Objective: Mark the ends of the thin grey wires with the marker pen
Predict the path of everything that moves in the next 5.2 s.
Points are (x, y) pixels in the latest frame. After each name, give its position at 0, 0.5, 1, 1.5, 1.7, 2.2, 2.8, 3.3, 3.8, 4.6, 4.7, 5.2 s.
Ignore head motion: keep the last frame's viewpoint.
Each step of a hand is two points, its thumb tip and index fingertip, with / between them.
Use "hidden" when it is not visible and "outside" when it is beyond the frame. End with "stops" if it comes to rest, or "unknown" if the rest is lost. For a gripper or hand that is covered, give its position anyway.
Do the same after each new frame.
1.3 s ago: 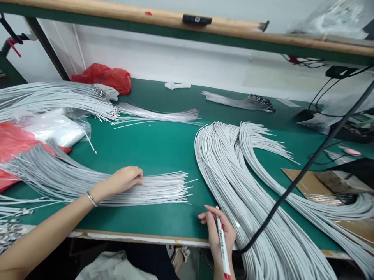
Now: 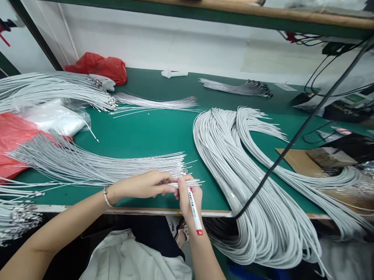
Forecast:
red and white marker pen: (195, 210) (196, 230) (209, 231) (208, 237) (209, 239) (209, 231) (207, 231) (204, 239) (212, 233) (200, 243) (199, 240) (214, 221)
bunch of thin grey wires: (117, 180) (118, 183) (112, 191) (111, 193) (110, 193) (109, 194) (112, 192) (115, 186) (115, 190) (119, 187) stops
left hand: (174, 187)/(171, 194) (180, 189)/(171, 199) (183, 203)/(177, 211) (183, 210)/(179, 212) (183, 213)/(179, 213) (183, 209)/(179, 218) (183, 206)/(174, 215) (190, 199)/(183, 208) (189, 205)/(178, 215) (192, 197)/(183, 208) (192, 197)/(182, 207) (186, 198)/(177, 205)
right hand: (180, 177)/(175, 185) (186, 199)/(190, 178) (185, 201)/(187, 212) (181, 208)/(185, 217) (182, 209)/(190, 223) (183, 202)/(188, 218) (185, 201)/(184, 208) (190, 203)/(196, 186) (192, 203)/(189, 199) (190, 205)/(197, 186) (189, 204)/(195, 186) (197, 198)/(197, 200)

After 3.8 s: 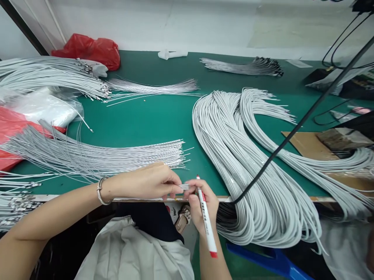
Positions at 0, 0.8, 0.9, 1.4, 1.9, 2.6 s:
red and white marker pen: (207, 218) (194, 228) (193, 225) (210, 207) (203, 198) (200, 197)
bunch of thin grey wires: (105, 179) (108, 176) (109, 176) (114, 177) (118, 175) (118, 176)
left hand: (183, 191)/(171, 202) (186, 183)/(176, 195) (186, 183)/(176, 194) (182, 185)/(173, 192) stops
right hand: (187, 190)/(184, 186) (185, 191)/(191, 172) (185, 191)/(189, 173) (194, 185)/(193, 186) (190, 184)/(188, 187) (189, 182)/(187, 189)

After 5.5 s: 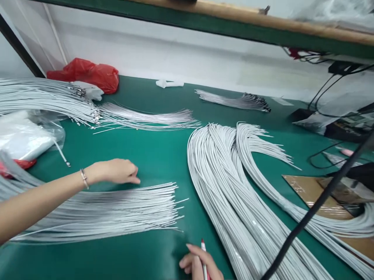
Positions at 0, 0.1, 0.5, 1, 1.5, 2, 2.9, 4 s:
bunch of thin grey wires: hidden (91, 198) (81, 192) (68, 247) (67, 256) (69, 255) (59, 267) (56, 270)
left hand: (140, 177)/(131, 177) (133, 196)/(124, 195) (132, 189)/(125, 195) (124, 263)/(112, 273) (167, 259)/(145, 272) (172, 264)/(155, 277) outside (165, 275)/outside

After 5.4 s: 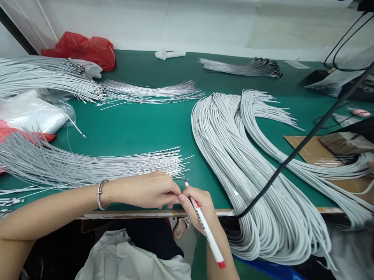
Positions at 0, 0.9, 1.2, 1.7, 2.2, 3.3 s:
red and white marker pen: (205, 226) (198, 242) (228, 231) (211, 224) (225, 225) (213, 223)
bunch of thin grey wires: (96, 194) (103, 189) (105, 190) (112, 188) (111, 189) (115, 190)
right hand: (179, 195)/(185, 208) (185, 204)/(191, 184) (215, 206)/(203, 193) (201, 195)/(190, 196) (222, 208)/(209, 192) (193, 197)/(191, 205)

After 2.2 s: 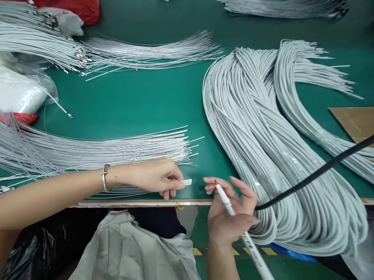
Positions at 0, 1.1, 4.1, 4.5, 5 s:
red and white marker pen: (243, 231) (224, 221) (220, 187) (224, 209) (211, 202)
bunch of thin grey wires: (96, 182) (105, 182) hidden hidden hidden
bunch of thin grey wires: hidden hidden (94, 146) (77, 137) (87, 172)
left hand: (186, 188)/(174, 197) (182, 188)/(173, 196) (132, 146)/(125, 144) (128, 130)/(125, 140) (132, 179)/(125, 183)
right hand: (241, 210)/(221, 185) (198, 187)/(196, 197) (211, 179)/(201, 177) (210, 181)/(201, 179) (193, 162)/(182, 170)

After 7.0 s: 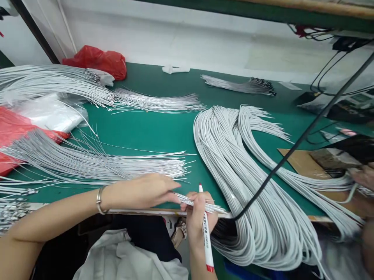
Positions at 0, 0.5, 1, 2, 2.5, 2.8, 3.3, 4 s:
red and white marker pen: (206, 229) (262, 248) (245, 241) (221, 231) (218, 232) (211, 229) (228, 228) (217, 232)
bunch of thin grey wires: (137, 188) (134, 191) (133, 187) (125, 187) (134, 179) (137, 178) (134, 180) (138, 176)
left hand: (168, 190)/(165, 188) (186, 203)/(173, 209) (200, 195)/(190, 204) (196, 209)/(186, 214) (202, 192)/(193, 201) (206, 189)/(198, 200) (203, 198)/(191, 207) (206, 192)/(194, 200)
right hand: (198, 193)/(189, 201) (249, 211)/(236, 190) (225, 209)/(217, 202) (194, 200)/(198, 218) (204, 198)/(210, 181) (199, 196)/(211, 179) (203, 194)/(207, 212) (206, 202)/(210, 181)

